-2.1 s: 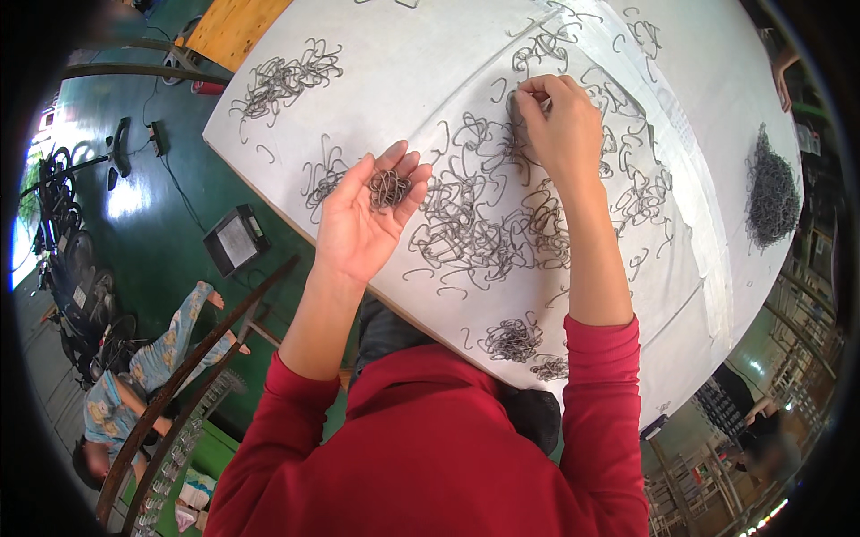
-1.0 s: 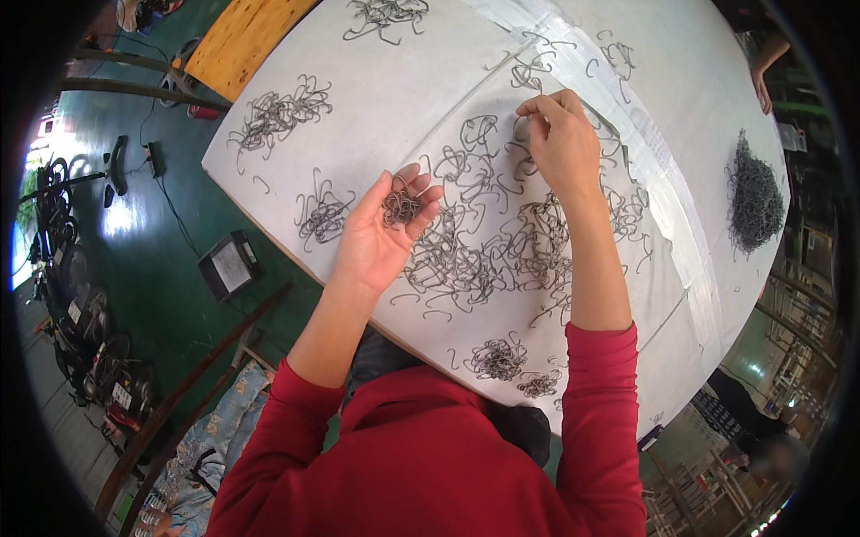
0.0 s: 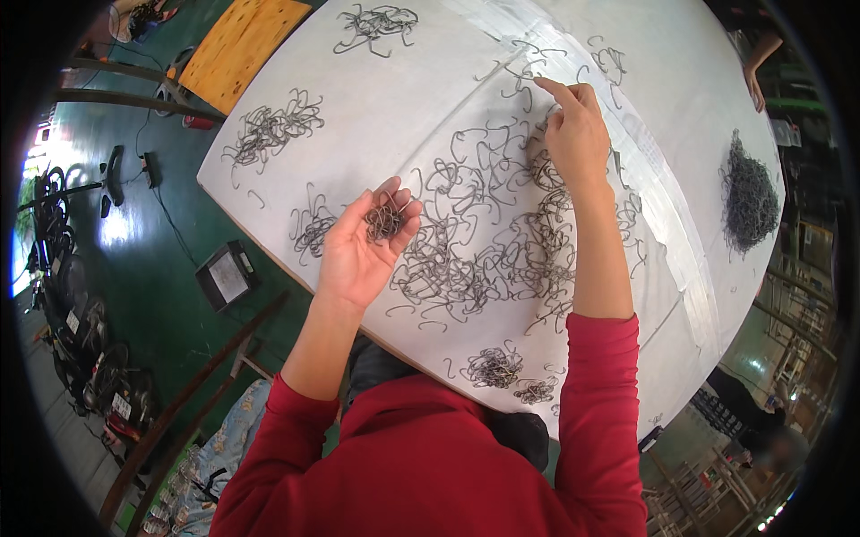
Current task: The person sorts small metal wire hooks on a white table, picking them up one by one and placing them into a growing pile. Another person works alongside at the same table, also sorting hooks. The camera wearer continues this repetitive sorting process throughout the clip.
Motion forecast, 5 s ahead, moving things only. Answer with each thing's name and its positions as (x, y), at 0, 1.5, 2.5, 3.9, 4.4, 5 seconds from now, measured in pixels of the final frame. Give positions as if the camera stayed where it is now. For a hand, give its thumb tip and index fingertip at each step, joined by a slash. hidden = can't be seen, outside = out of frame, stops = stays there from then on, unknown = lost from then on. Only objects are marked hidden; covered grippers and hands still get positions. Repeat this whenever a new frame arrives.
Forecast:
bunch of metal wire hooks: (383, 220) (417, 245) (417, 268) (449, 309) (415, 298) (401, 288)
left hand: (363, 195)/(391, 184) (397, 217)/(428, 207) (402, 234)/(429, 227) (439, 281)/(468, 284) (400, 272)/(426, 270) (383, 263)/(411, 259)
right hand: (558, 114)/(539, 92) (595, 229)/(573, 199) (620, 233)/(612, 200) (572, 124)/(577, 124) (563, 225)/(579, 185) (569, 246)/(580, 207)

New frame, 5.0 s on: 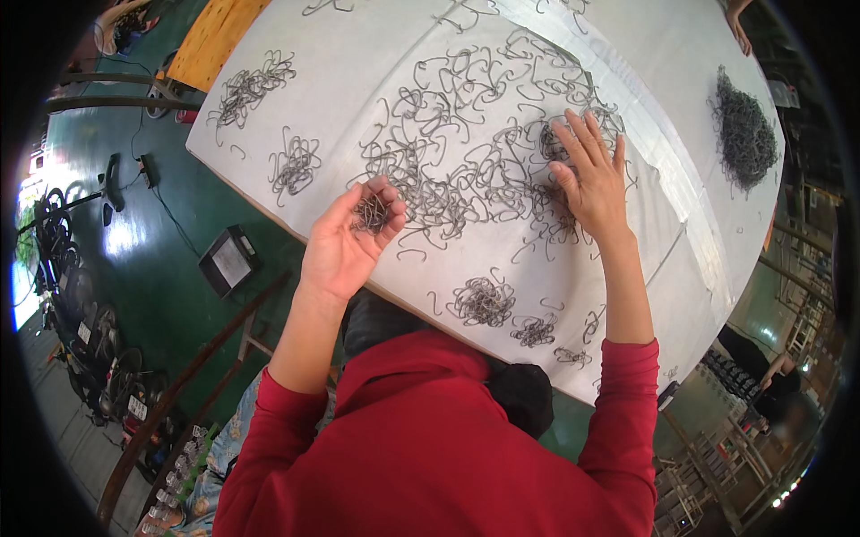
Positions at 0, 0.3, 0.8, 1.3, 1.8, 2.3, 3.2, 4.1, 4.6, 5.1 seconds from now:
bunch of metal wire hooks: (372, 212) (373, 212) (371, 214) (363, 215) (363, 217) (379, 220) (415, 224) (381, 209) (334, 219) (330, 217)
left hand: (352, 188)/(380, 182) (354, 187)/(384, 182) (352, 191)/(381, 183) (346, 191)/(372, 183) (345, 193)/(373, 185) (361, 195)/(390, 190) (402, 195)/(431, 195) (363, 182)/(394, 171) (311, 195)/(341, 179) (310, 195)/(337, 179)
right hand: (548, 164)/(555, 126) (540, 156)/(550, 117) (520, 179)/(525, 131) (492, 223)/(505, 164) (543, 224)/(527, 201) (518, 197)/(523, 195) (518, 209)/(519, 204) (511, 182)/(486, 166) (532, 182)/(504, 170) (505, 184)/(477, 166)

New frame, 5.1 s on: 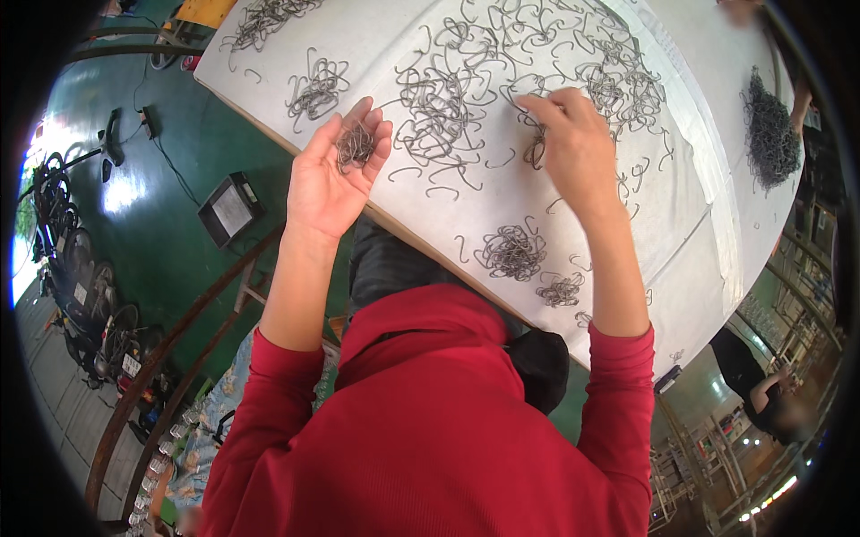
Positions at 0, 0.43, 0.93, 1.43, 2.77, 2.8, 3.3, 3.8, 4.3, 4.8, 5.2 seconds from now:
single metal wire hook: hidden hidden hidden hidden hidden hidden hidden hidden hidden (638, 150) (629, 274)
left hand: (335, 119)/(367, 104) (336, 128)/(368, 114) (332, 136)/(361, 122) (332, 133)/(368, 121) (329, 133)/(361, 116) (329, 133)/(361, 116) (330, 132)/(362, 115) (329, 132)/(361, 117) (326, 130)/(361, 118) (331, 128)/(361, 110) (345, 132)/(376, 117)
right hand: (549, 131)/(522, 107) (536, 118)/(499, 93) (500, 149)/(468, 130) (517, 111)/(482, 82) (506, 178)/(501, 167) (505, 177)/(502, 167) (477, 201)/(471, 190) (528, 157)/(564, 123) (527, 105)/(529, 100) (637, 157)/(645, 145) (636, 291)/(638, 284)

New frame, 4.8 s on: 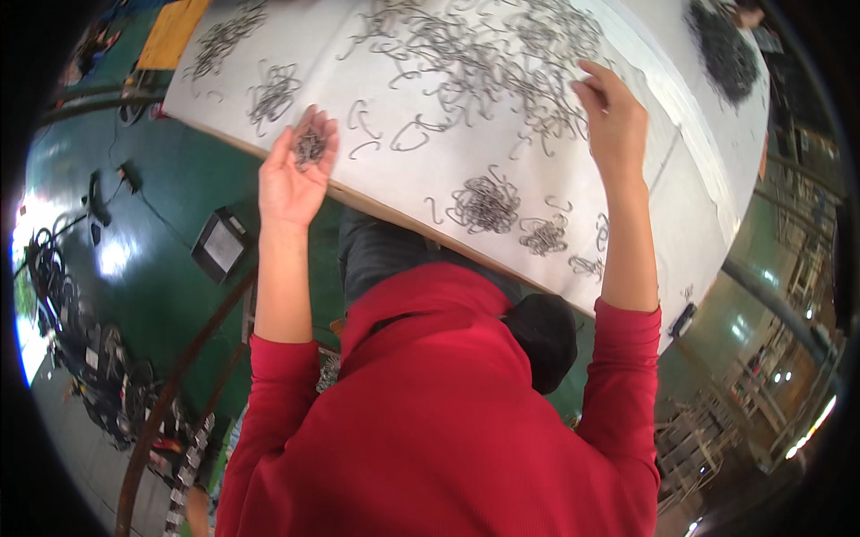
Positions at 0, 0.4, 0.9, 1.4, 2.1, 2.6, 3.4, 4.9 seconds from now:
bunch of metal wire hooks: (310, 145) (319, 147) (384, 150) (462, 135) (415, 157) (407, 163) stops
single metal wire hook: (578, 77) (613, 209) hidden hidden hidden hidden hidden hidden
left hand: (287, 130)/(312, 110) (300, 131)/(326, 112) (366, 120)/(402, 111) (454, 101)/(484, 107) (403, 127)/(434, 128) (394, 131)/(426, 131) (392, 130)/(427, 132) (385, 130)/(420, 132)
right hand: (579, 83)/(583, 71) (624, 224)/(625, 217) (600, 475)/(620, 450) (591, 158)/(574, 134) (556, 90)/(545, 79) (540, 93)/(539, 91) (557, 72)/(554, 73) (507, 67)/(512, 66)

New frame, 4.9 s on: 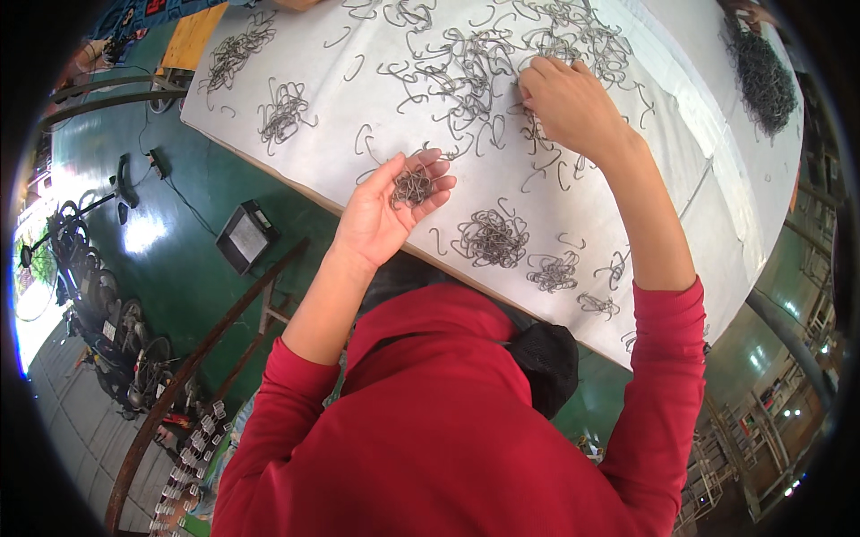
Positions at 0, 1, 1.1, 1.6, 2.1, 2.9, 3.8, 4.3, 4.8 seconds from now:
bunch of metal wire hooks: (413, 185) (428, 176) (419, 181) (404, 185) (404, 184) (401, 179) (398, 190) (404, 187) (408, 188)
left hand: (396, 154)/(434, 156) (413, 143)/(448, 144) (403, 148)/(438, 149) (388, 156)/(423, 154) (388, 154)/(424, 153) (383, 153)/(416, 149) (384, 161)/(417, 159) (389, 159)/(425, 160) (391, 159)/(427, 158)
right hand: (531, 89)/(536, 88) (504, 96)/(486, 80) (511, 83)/(490, 70) (531, 46)/(535, 47) (545, 39)/(550, 41) (643, 229)/(641, 220) (551, 106)/(523, 80) (509, 100)/(509, 98) (511, 66)/(491, 46)

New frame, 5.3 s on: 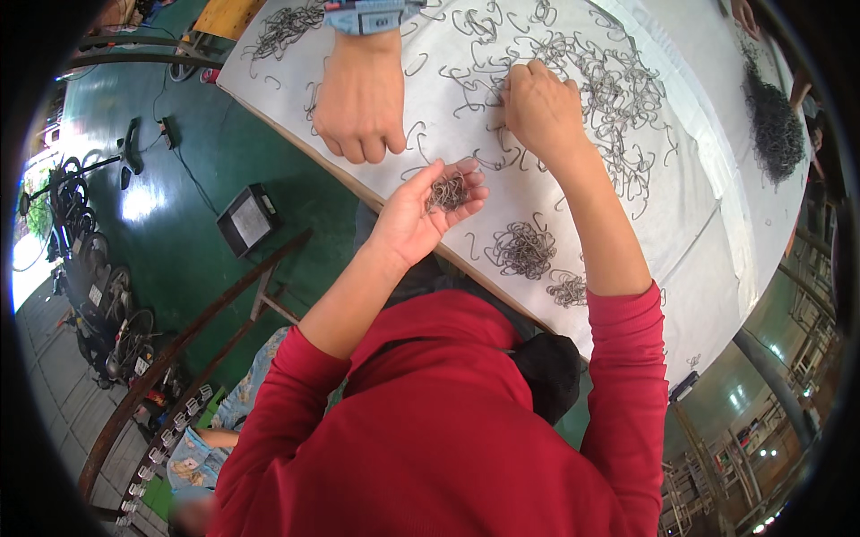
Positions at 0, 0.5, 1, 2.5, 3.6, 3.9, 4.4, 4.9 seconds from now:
bunch of metal wire hooks: (449, 192) (472, 184) (449, 186) (435, 197) stops
left hand: (437, 161)/(471, 166) (461, 150)/(498, 159) (436, 153)/(472, 157) (425, 166)/(453, 170) (426, 167)/(452, 174) unknown
right hand: (509, 89)/(519, 87) (536, 122)/(540, 114) (465, 74)/(471, 70) (568, 155)/(580, 130) (623, 138)/(619, 119) (621, 124)/(616, 113) (596, 105)/(600, 104) (574, 105)/(609, 83)

